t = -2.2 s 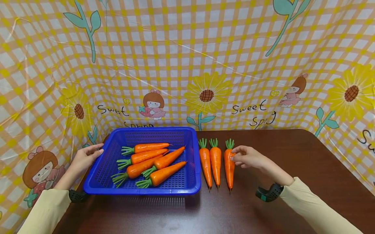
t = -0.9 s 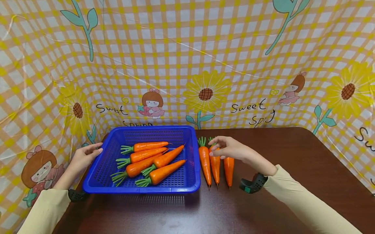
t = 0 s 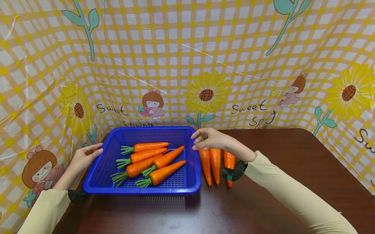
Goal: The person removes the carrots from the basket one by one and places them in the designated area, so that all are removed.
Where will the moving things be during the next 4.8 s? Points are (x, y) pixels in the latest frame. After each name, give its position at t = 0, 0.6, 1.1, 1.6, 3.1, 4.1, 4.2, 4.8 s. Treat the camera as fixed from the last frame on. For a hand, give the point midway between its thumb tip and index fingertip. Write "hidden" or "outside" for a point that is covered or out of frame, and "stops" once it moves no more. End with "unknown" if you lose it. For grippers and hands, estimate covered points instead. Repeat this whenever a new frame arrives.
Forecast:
right hand: (202, 143) (195, 143) (186, 143) (178, 146) (165, 161) (171, 164) stops

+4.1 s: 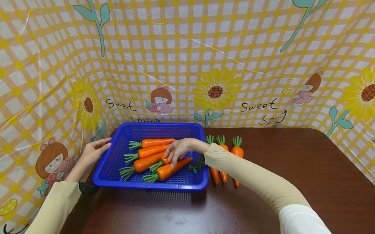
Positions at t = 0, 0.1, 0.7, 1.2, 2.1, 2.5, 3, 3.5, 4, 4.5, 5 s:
orange carrot with green top: (172, 169) (172, 169) (172, 169) (172, 169) (171, 170) (171, 170) (171, 171) (171, 171) (172, 169) (171, 166) (170, 160)
right hand: (178, 161) (178, 161) (180, 163) (182, 164) (183, 168) (182, 169) (180, 169) (180, 170) (180, 169) (178, 165) (177, 160)

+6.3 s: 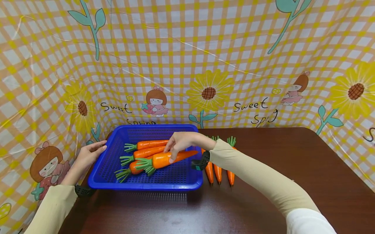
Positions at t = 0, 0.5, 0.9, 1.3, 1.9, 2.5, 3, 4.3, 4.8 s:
orange carrot with green top: (170, 158) (176, 158) (179, 156) (184, 155) (190, 154) (197, 153) (202, 154) (214, 159) (219, 159)
right hand: (177, 157) (182, 156) (186, 155) (190, 154) (196, 152) (203, 150) (208, 151) (222, 152) (227, 153)

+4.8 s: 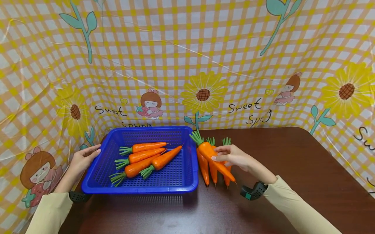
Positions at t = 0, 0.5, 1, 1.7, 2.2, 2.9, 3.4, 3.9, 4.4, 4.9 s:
orange carrot with green top: (214, 160) (220, 159) (228, 158) (236, 164) (240, 164) (244, 163) (245, 166) (244, 166) (242, 165) (241, 165)
right hand: (222, 154) (227, 153) (235, 152) (243, 158) (248, 158) (253, 157) (254, 159) (253, 160) stops

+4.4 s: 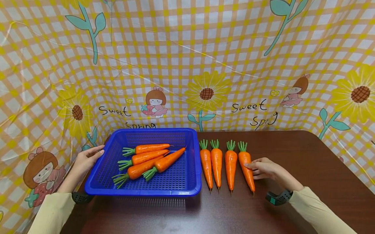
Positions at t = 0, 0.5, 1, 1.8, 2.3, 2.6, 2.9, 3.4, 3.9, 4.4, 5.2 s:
right hand: (257, 164) (255, 163) (257, 162) (263, 155) (259, 149) (254, 146) (247, 143) (233, 139) (216, 136) (203, 135) (186, 139)

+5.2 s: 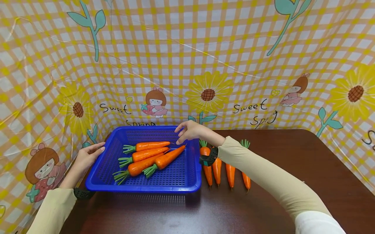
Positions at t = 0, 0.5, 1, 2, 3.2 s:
right hand: (186, 137) (180, 142) (174, 144) (175, 150) (176, 157)

